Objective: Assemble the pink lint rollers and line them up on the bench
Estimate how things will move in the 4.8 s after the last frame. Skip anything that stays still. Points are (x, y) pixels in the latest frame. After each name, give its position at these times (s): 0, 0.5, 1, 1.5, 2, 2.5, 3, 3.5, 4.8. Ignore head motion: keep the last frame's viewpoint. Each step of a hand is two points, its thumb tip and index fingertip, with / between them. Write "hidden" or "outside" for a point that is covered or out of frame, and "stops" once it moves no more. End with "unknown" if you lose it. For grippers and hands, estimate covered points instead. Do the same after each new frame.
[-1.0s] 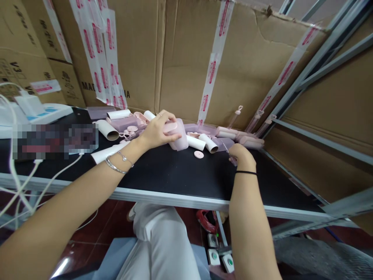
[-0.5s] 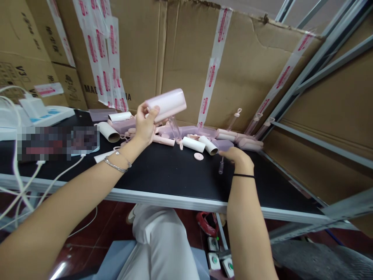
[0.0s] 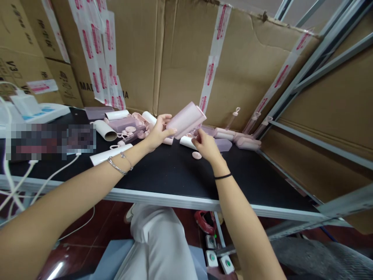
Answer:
pink lint roller with heart-loop handle: (185, 121) (178, 140) (183, 146) (182, 141) (189, 134) (191, 133) (191, 132) (191, 132) (175, 120)
translucent pink roller cover: (187, 124) (178, 144) (184, 149) (184, 145) (191, 138) (194, 137) (193, 136) (195, 137) (186, 150)
left hand: (177, 130)/(171, 118) (183, 136)/(182, 130) (181, 151)/(182, 143) (180, 156)/(175, 146) (184, 139)/(176, 138) (186, 148)/(184, 134) (180, 146)/(182, 131) (180, 145)/(183, 129) (170, 121)/(170, 126)
right hand: (193, 141)/(192, 138) (201, 141)/(195, 139) (206, 134)/(197, 127) (193, 136)/(188, 131) unknown

